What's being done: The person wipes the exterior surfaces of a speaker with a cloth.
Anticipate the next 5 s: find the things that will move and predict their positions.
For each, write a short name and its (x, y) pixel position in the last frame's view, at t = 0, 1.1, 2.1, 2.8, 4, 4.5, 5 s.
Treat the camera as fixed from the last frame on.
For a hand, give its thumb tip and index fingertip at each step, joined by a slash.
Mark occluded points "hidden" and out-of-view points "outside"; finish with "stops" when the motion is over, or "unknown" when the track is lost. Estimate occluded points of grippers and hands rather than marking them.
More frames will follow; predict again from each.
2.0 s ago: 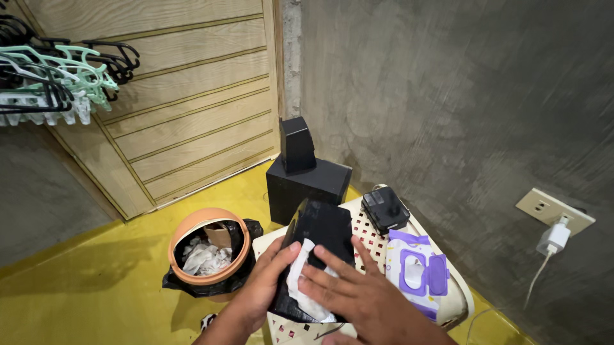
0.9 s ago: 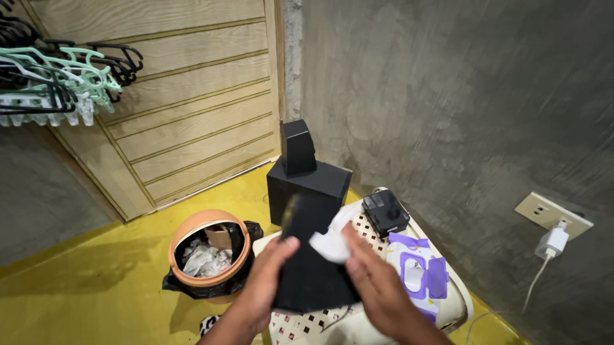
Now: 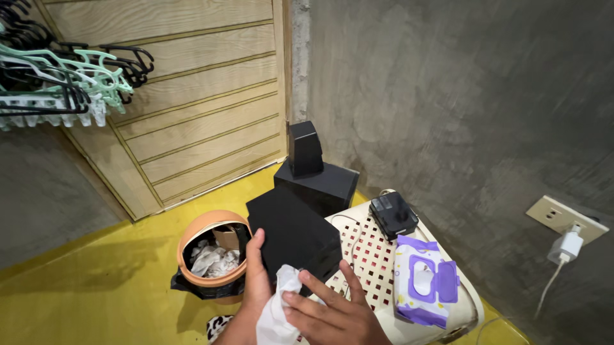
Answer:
small black speaker with wire: (293, 235) (336, 254) (336, 261) (344, 260) (336, 236) (338, 246) (341, 260)
white wet wipe: (278, 307) (379, 236) (394, 220) (395, 247) (392, 228) (410, 219) (388, 225)
left hand: (258, 232)/(289, 238) (299, 238)/(317, 240) (303, 278)/(317, 243) (289, 239)/(306, 241) (296, 249)/(301, 246) (313, 256)/(295, 233) (327, 274)/(301, 235)
right hand: (303, 321)/(295, 316) (379, 262)/(365, 257) (395, 239)/(392, 233) (404, 245)/(387, 236) (398, 237)/(387, 231) (420, 233)/(428, 221) (389, 240)/(392, 231)

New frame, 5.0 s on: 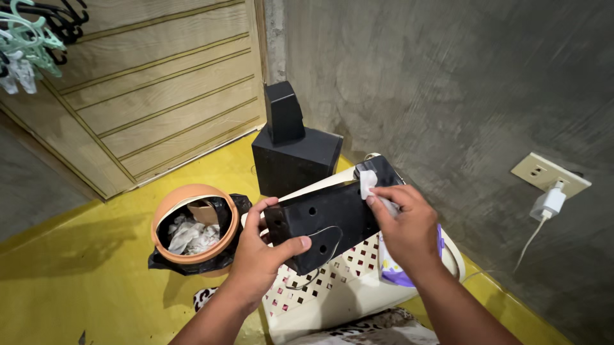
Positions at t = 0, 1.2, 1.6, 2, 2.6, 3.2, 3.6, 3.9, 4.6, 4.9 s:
small black speaker with wire: (321, 225) (315, 225) (315, 222) (309, 225) (309, 225) (302, 210) (301, 203) (298, 204) (277, 198) (261, 193)
white wet wipe: (370, 186) (357, 188) (293, 218) (328, 194) (312, 210) (342, 210) (326, 233) (306, 226) (295, 253) (298, 262)
left hand: (306, 241)/(278, 201) (315, 247)/(277, 202) (315, 246)/(278, 203) (315, 245)/(277, 201) (314, 244)/(279, 202) (304, 237)/(262, 190) (312, 243)/(263, 191) (248, 204)/(241, 198) (247, 196)/(242, 192) (221, 190)/(217, 185)
right hand: (372, 201)/(375, 192) (360, 198)/(363, 195) (313, 228)/(310, 218) (341, 204)/(342, 197) (332, 221)/(326, 207) (347, 212)/(340, 210) (333, 215)/(322, 228) (310, 237)/(304, 232) (297, 238)/(300, 239) (298, 245)/(302, 246)

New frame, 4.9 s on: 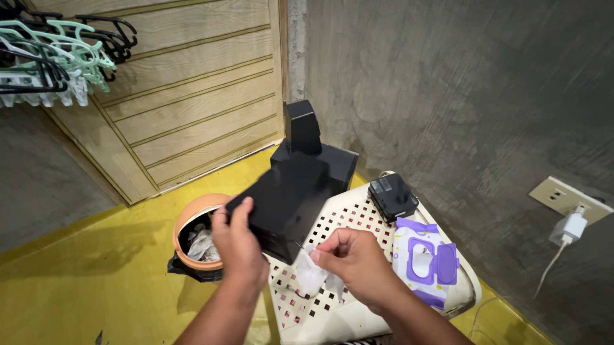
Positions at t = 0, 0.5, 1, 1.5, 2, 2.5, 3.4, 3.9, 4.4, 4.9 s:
small black speaker with wire: (281, 205) (230, 186) (145, 168) (198, 171) (298, 210) (308, 230) (303, 215) (295, 209) (299, 206) (302, 211)
white wet wipe: (313, 273) (335, 297) (393, 237) (378, 223) (362, 214) (359, 199) (291, 264) (293, 257) (290, 255) (302, 244)
left hand: (245, 200)/(241, 195) (184, 188)/(184, 187) (86, 198)/(106, 184) (139, 195)/(159, 178) (244, 207)/(267, 210) (261, 216)/(279, 222) (246, 214)/(267, 218) (241, 222)/(262, 217) (245, 223)/(269, 218) (248, 220)/(277, 219)
right hand: (314, 256)/(318, 258) (335, 281)/(344, 281) (401, 228)/(390, 223) (426, 202)/(375, 209) (389, 211)/(364, 197) (345, 242)/(360, 197) (287, 318)/(291, 262) (288, 303)/(296, 248) (284, 304)/(286, 248) (300, 303)/(303, 246)

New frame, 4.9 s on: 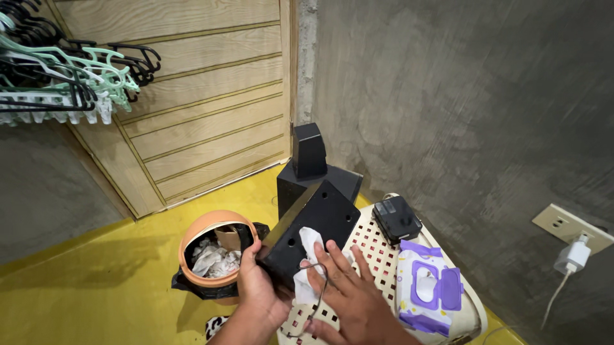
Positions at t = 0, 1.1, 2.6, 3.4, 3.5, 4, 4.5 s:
small black speaker with wire: (309, 232) (319, 252) (323, 254) (328, 257) (327, 256) (327, 257) (335, 260)
white wet wipe: (309, 265) (385, 235) (370, 234) (386, 240) (395, 235) (379, 239) (407, 237)
left hand: (257, 240)/(284, 240) (267, 239)/(287, 243) (271, 239)/(299, 241) (274, 242)/(303, 244) (273, 242)/(302, 243) (276, 243)/(306, 247) (281, 241)/(306, 242)
right hand: (306, 324)/(310, 267) (410, 233)/(386, 214) (378, 247)/(373, 217) (393, 237)/(386, 223) (413, 227)/(398, 211) (376, 245)/(375, 219) (417, 228)/(413, 207)

